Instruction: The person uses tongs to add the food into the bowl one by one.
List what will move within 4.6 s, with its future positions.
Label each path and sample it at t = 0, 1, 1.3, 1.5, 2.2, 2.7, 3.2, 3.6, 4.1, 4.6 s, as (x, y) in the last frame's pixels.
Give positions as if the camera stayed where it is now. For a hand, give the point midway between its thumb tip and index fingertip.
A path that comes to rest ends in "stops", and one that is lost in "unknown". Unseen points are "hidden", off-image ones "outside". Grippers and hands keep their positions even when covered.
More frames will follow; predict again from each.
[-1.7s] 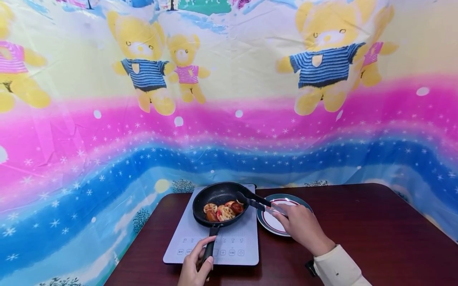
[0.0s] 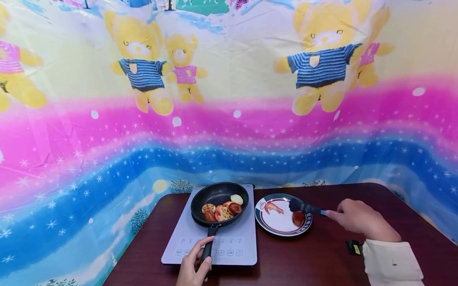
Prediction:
black tongs: (312, 210) (305, 204) (310, 215) (304, 216) (305, 215) (298, 216) (306, 221) (297, 219) (291, 220) (294, 221)
brown chicken wing: (298, 218) (289, 216) (289, 217) (289, 219) (289, 219) (282, 223) (280, 221) stops
right hand: (336, 221) (331, 217) (332, 224) (327, 225) (325, 219) (325, 225) (330, 227) (319, 230) (310, 234) (313, 234)

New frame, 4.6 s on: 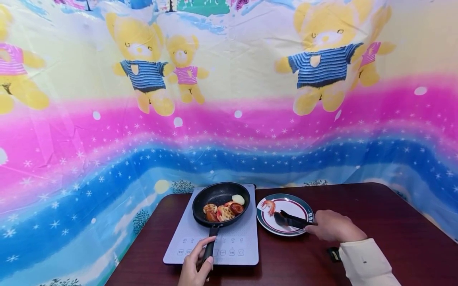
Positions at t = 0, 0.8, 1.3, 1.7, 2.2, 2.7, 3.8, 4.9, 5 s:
black tongs: (295, 221) (288, 201) (260, 197) (244, 201) (245, 202) (263, 195) (291, 200) (292, 212) (291, 205)
brown chicken wing: (282, 218) (256, 195) (242, 182) (228, 189) (226, 199) stops
right hand: (314, 234) (305, 222) (276, 217) (260, 218) (260, 220) (277, 213) (306, 210) (311, 217) (309, 213)

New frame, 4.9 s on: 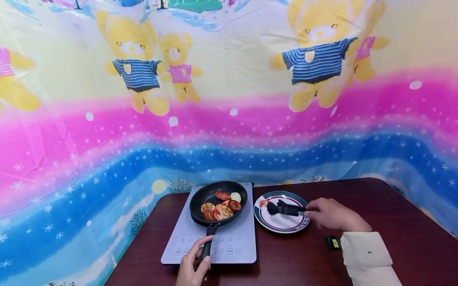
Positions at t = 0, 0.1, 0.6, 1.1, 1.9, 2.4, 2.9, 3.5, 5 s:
black tongs: (289, 209) (288, 203) (281, 207) (281, 208) (279, 192) (254, 192) (237, 198) (221, 199) (272, 198)
orange and white shrimp: (265, 203) (265, 203) (265, 203) (267, 207) (258, 187) (233, 183) (219, 194) (209, 197) (211, 200)
right hand: (307, 214) (306, 210) (297, 214) (299, 216) (295, 201) (271, 201) (252, 206) (233, 207) (286, 209)

